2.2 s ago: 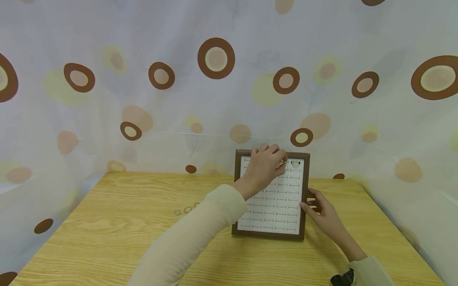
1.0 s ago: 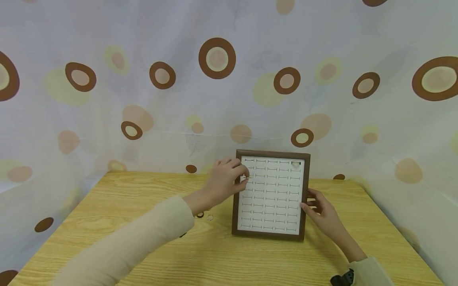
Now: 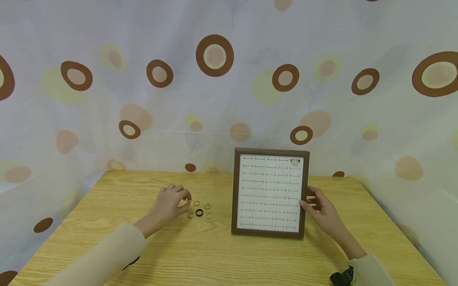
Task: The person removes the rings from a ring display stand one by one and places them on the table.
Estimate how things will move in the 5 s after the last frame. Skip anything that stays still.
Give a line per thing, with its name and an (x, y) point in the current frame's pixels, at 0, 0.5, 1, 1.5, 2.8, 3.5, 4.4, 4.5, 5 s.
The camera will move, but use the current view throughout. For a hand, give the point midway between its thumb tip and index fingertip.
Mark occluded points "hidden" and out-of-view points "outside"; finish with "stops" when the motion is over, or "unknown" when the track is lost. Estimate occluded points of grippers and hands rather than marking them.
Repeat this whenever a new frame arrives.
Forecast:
thin gold ring: (190, 203) (183, 215) (182, 217) (182, 217) hidden hidden hidden (182, 217) (182, 217)
left hand: (197, 201) (189, 211) (189, 216) (189, 216) (238, 190) (270, 176) (296, 162) stops

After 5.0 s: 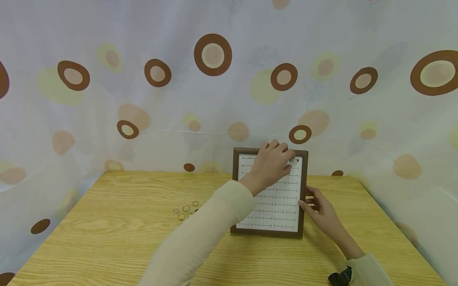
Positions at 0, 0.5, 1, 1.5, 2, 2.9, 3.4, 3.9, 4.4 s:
thin silver ring: (293, 161) (293, 162) (293, 160) (293, 161) (293, 161) (292, 162) (289, 162) (267, 167) (230, 176)
left hand: (295, 160) (294, 159) (294, 159) (295, 159) (295, 159) (294, 162) (291, 163) (269, 168) (233, 176)

